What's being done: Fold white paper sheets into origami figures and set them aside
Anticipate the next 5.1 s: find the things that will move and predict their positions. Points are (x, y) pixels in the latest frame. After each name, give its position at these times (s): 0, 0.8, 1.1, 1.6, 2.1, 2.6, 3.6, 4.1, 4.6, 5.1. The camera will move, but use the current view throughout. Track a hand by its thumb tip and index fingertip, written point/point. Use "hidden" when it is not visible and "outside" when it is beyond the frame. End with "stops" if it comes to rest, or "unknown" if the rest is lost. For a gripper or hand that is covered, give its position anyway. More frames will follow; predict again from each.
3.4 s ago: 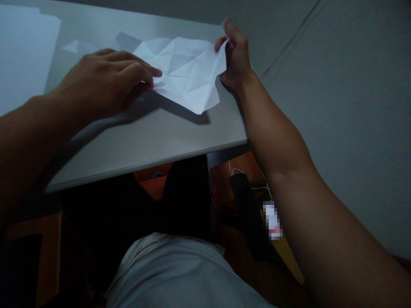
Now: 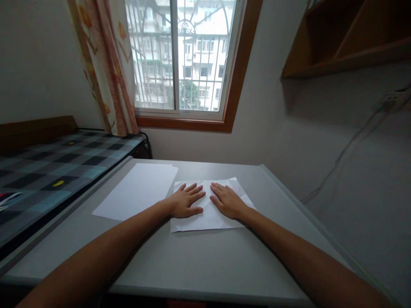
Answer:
creased white paper sheet: (207, 204) (207, 201) (208, 200) (208, 196) (216, 167) (209, 189) (211, 190) (208, 191) (208, 203) (206, 208)
left hand: (202, 212)/(207, 193) (192, 199)/(189, 184) (192, 198)/(189, 184) (190, 191)/(189, 186) (167, 166)/(181, 167) (187, 178)/(187, 177) (184, 178)/(184, 176) (201, 205)/(203, 196) (190, 186)/(192, 181) (205, 214)/(202, 194)
right hand: (212, 197)/(210, 187) (221, 193)/(223, 183) (225, 188)/(225, 178) (220, 217)/(213, 201) (242, 174)/(237, 178) (233, 178)/(231, 179) (233, 188)/(232, 182) (227, 188)/(227, 181) unknown

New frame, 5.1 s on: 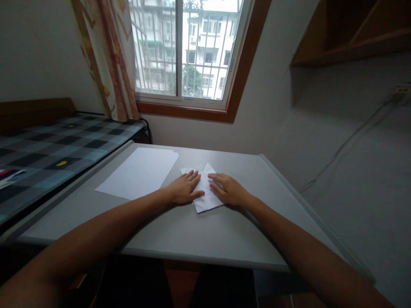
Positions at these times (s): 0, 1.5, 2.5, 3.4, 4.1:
creased white paper sheet: (205, 188) (208, 190) (211, 180) (211, 185) (211, 187)
left hand: (205, 193)/(202, 177) (198, 200)/(201, 178) (200, 166)/(199, 175) (201, 171)/(198, 180) (202, 176)/(198, 182)
right hand: (211, 186)/(205, 177) (217, 197)/(210, 175) (223, 167)/(222, 167) (223, 167)/(225, 174) (218, 172)/(217, 171)

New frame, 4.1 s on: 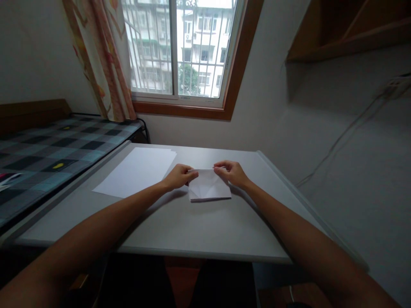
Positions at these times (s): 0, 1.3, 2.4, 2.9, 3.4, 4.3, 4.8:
creased white paper sheet: (209, 184) (206, 183) (202, 176) (201, 177) (207, 175) (211, 197) (203, 184)
left hand: (199, 173)/(195, 179) (196, 170)/(197, 172) (189, 166)/(190, 170) (189, 166)/(190, 171) (193, 158)/(196, 165) (197, 182)/(200, 162) (197, 181)/(195, 173)
right hand: (215, 169)/(214, 168) (219, 170)/(221, 174) (222, 181)/(214, 167) (218, 185)/(212, 180) (225, 158)/(223, 159) (218, 182)/(211, 179) (208, 179)/(207, 170)

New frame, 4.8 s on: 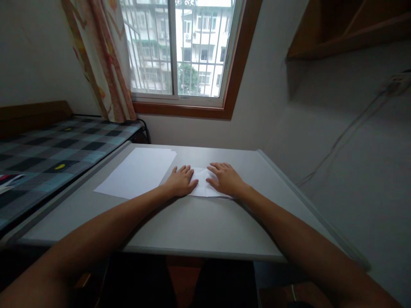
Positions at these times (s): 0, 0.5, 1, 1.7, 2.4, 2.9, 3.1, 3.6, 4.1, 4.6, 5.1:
creased white paper sheet: (203, 183) (203, 185) (206, 173) (216, 181) (209, 185) (210, 186) (209, 186) (210, 186) (205, 181) (202, 178) (203, 171)
left hand: (197, 180)/(195, 172) (190, 174)/(188, 170) (195, 171)/(194, 171) (198, 167)/(196, 169) (198, 164)/(194, 173) (200, 167)/(194, 174) (200, 167)/(195, 173) (199, 166)/(196, 173) (195, 163)/(190, 169) (191, 160)/(186, 167) (196, 167)/(194, 173)
right hand: (208, 178)/(206, 169) (207, 183)/(206, 168) (221, 163)/(221, 163) (221, 158)/(223, 163) (220, 158)/(222, 162) (222, 156)/(224, 160) (222, 155)/(225, 160) (223, 156)/(226, 159) (215, 165)/(220, 170) (214, 169)/(219, 173) (216, 164)/(219, 168)

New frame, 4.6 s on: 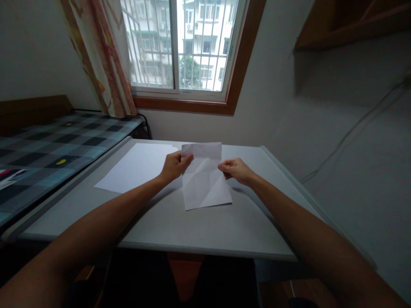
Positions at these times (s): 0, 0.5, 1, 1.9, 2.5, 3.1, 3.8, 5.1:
creased white paper sheet: (204, 175) (205, 167) (203, 163) (206, 193) (212, 188) (209, 189) stops
left hand: (193, 156)/(188, 163) (198, 163)/(196, 169) (195, 161)/(193, 166) (200, 170)/(201, 168) (194, 172)/(188, 176) (194, 170)/(193, 171) (194, 171)/(192, 172) (203, 189)/(208, 192)
right hand: (217, 166)/(221, 170) (218, 161)/(222, 165) (216, 164)/(220, 168) (220, 175)/(218, 179) (223, 169)/(223, 170) (209, 181)/(199, 173) (208, 181)/(199, 173) (214, 176)/(206, 174)

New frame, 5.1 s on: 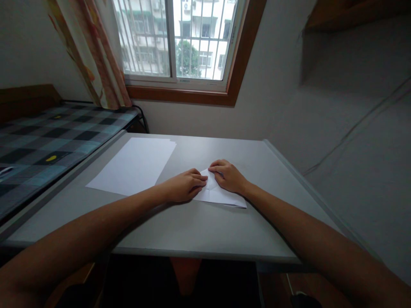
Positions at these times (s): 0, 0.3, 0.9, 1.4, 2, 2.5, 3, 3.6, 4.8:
left hand: (204, 189)/(209, 191) (204, 189)/(211, 190) (204, 188)/(213, 188) (203, 188)/(213, 187) (201, 189)/(205, 182) (198, 191)/(203, 183) (186, 198)/(189, 189) (202, 204)/(212, 186) (193, 198)/(199, 197)
right hand: (216, 173)/(207, 172) (216, 174)/(207, 172) (215, 175)/(205, 173) (214, 176)/(202, 175) (213, 175)/(202, 174) (213, 176)/(203, 174) (215, 176)/(203, 174) (215, 173)/(211, 164) (222, 172)/(217, 165)

